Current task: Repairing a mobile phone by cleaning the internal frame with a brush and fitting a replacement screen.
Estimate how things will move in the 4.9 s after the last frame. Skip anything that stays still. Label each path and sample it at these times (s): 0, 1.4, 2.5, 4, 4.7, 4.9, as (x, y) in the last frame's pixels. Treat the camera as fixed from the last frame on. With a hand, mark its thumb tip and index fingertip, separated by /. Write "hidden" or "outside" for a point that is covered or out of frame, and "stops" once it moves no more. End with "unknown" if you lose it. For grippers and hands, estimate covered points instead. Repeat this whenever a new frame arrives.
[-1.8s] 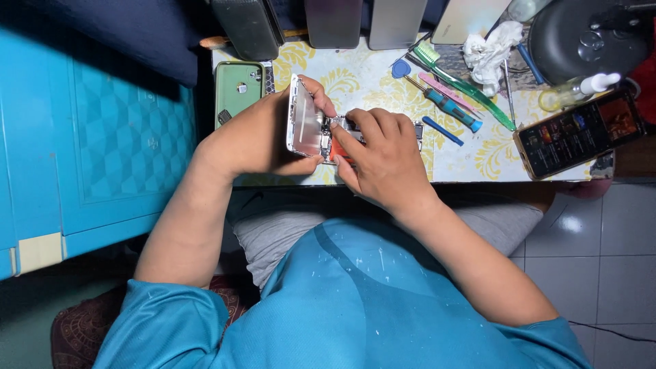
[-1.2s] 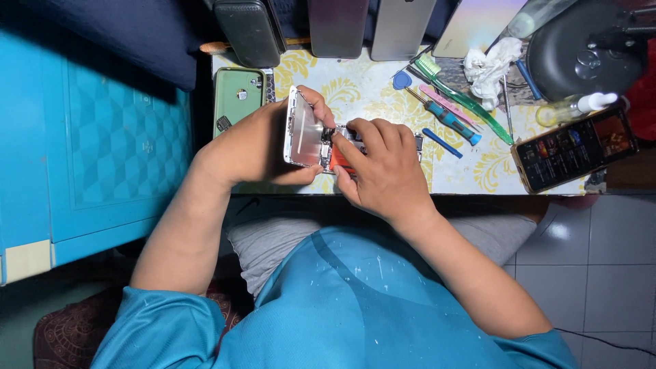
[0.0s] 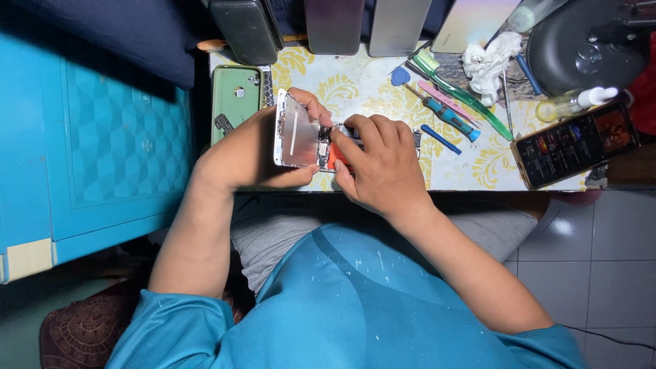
white smartphone: (318, 141) (322, 142) (320, 142) (338, 138) stops
left hand: (311, 168)/(318, 123) (314, 165)/(328, 126) (313, 170)/(321, 121) (325, 135)/(326, 105) stops

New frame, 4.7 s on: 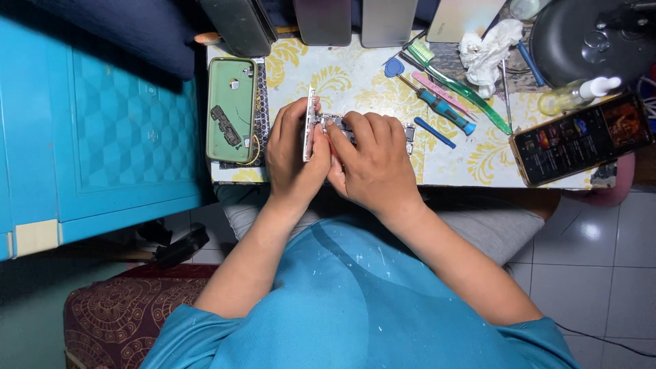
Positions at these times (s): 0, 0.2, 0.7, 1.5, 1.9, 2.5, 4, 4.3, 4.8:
right hand: (332, 150)/(328, 124) (331, 152)/(327, 125) (327, 150)/(327, 123) (333, 151)/(338, 119) (338, 152)/(332, 120) (332, 145)/(336, 114) (332, 143)/(328, 122) stops

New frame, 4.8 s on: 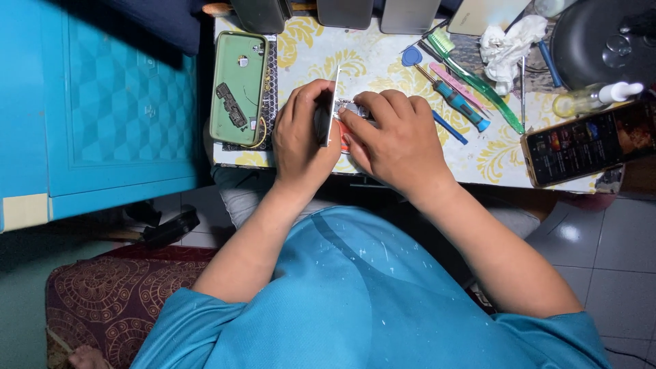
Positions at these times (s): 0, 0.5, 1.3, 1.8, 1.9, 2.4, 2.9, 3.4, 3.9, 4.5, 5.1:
white smartphone: (336, 113) (338, 112) (358, 115) (374, 136) (366, 137) (349, 136) (344, 122) (333, 128) (309, 193) (324, 223) (307, 210)
green toothbrush: (478, 82) (478, 82) (478, 82) (478, 82) (478, 82) (478, 82) (478, 82) (478, 82) (465, 73) (348, 153) (382, 137)
left hand: (326, 117)/(332, 84) (331, 118)/(332, 86) (382, 149)/(344, 87) (377, 167)/(354, 99) (379, 167)/(354, 102) (350, 175)/(309, 86) (345, 153)/(343, 71) (353, 177)/(342, 82) (300, 225)/(342, 150) (294, 221)/(363, 200) (279, 225)/(352, 190)
right hand: (347, 132)/(342, 112) (347, 130)/(341, 110) (359, 128)/(367, 112) (375, 170)/(382, 123) (373, 170)/(371, 125) (364, 166)/(365, 112) (348, 163)/(369, 113) (346, 182)/(360, 134) (472, 87)/(470, 69) (368, 152)/(337, 149) (406, 136)/(385, 130)

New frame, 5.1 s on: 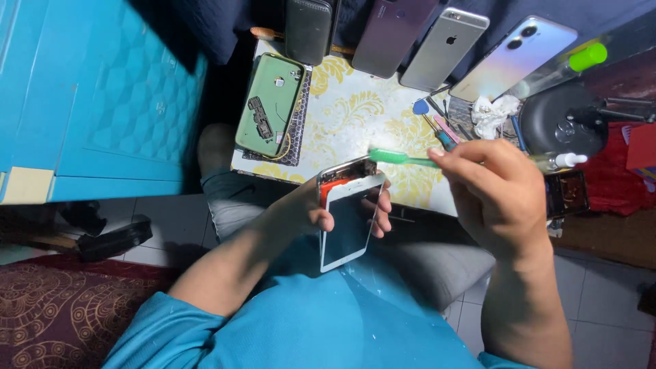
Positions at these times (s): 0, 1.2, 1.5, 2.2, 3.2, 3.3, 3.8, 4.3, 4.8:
white smartphone: (348, 216) (353, 172) (352, 169) (363, 178) (370, 182) (369, 181) (367, 173) (361, 171) (375, 167)
green toothbrush: (425, 161) (465, 133) (471, 139) stops
left hand: (326, 226)/(387, 204) (371, 226)/(377, 148) (376, 220)/(376, 138) (373, 237)/(367, 119) (373, 247)/(378, 126) (375, 247)/(379, 126) (380, 238)/(380, 121) (380, 233)/(377, 120) (386, 217)/(378, 113)
right hand: (448, 163)/(433, 155) (477, 146)/(474, 136) (425, 168)/(431, 145) (358, 223)/(373, 169) (370, 226)/(377, 182) (366, 225)/(374, 178) (355, 221)/(370, 165) (353, 219)/(366, 167) (364, 208)/(369, 161)

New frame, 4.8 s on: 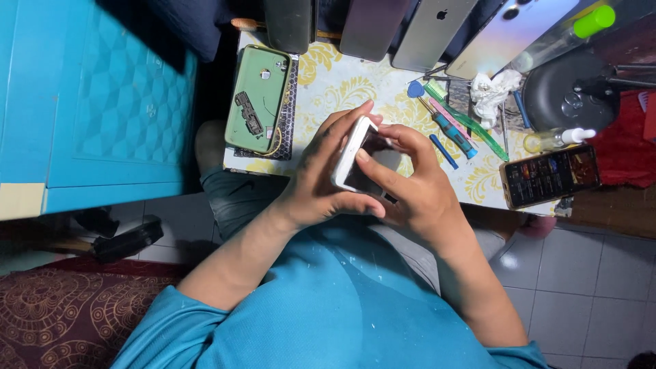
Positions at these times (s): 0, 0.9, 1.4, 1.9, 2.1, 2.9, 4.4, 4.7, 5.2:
white smartphone: (365, 160) (372, 155) (368, 166) (390, 160) (388, 165) (389, 142) (414, 136) (419, 138) (416, 154)
left hand: (379, 212)/(363, 104) (346, 149)/(350, 139) (354, 160)/(357, 154) (376, 162)/(368, 152) (389, 159)/(399, 158) (390, 138)/(395, 136) (421, 137)/(417, 128) (414, 140)/(394, 109) (417, 160)/(399, 147)
right hand: (357, 203)/(359, 154) (393, 163)/(403, 140) (396, 165)/(399, 157) (404, 166)/(414, 153) (395, 170)/(404, 158) (393, 147)/(402, 135) (439, 144)/(434, 139) (450, 150)/(449, 145) (424, 161)/(430, 154)

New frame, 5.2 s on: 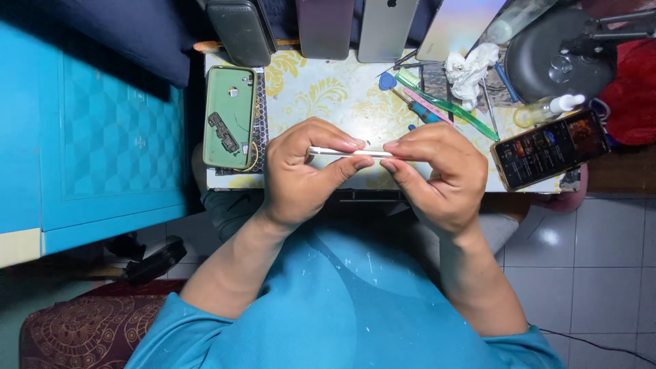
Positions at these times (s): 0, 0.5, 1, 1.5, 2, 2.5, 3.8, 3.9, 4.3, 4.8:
white smartphone: (373, 154) (368, 149) (368, 157) (392, 153) (406, 168) (403, 169) (387, 160) (374, 147) (333, 108) (326, 111)
left hand: (372, 161)/(352, 149) (361, 153)/(343, 142) (355, 159)/(341, 152) (386, 160)/(395, 144) (405, 173)/(408, 161) (406, 176)/(406, 155) (348, 134)/(413, 131) (343, 127)/(405, 129) (320, 111)/(347, 97) (329, 122)/(346, 107)
right hand: (385, 159)/(390, 151) (384, 156)/(396, 133) (391, 165)/(395, 156) (420, 166)/(417, 154) (432, 182)/(428, 171) (439, 185)/(423, 169) (409, 107)/(422, 69) (394, 94)/(402, 55) (348, 177)/(350, 152) (345, 188)/(343, 151)

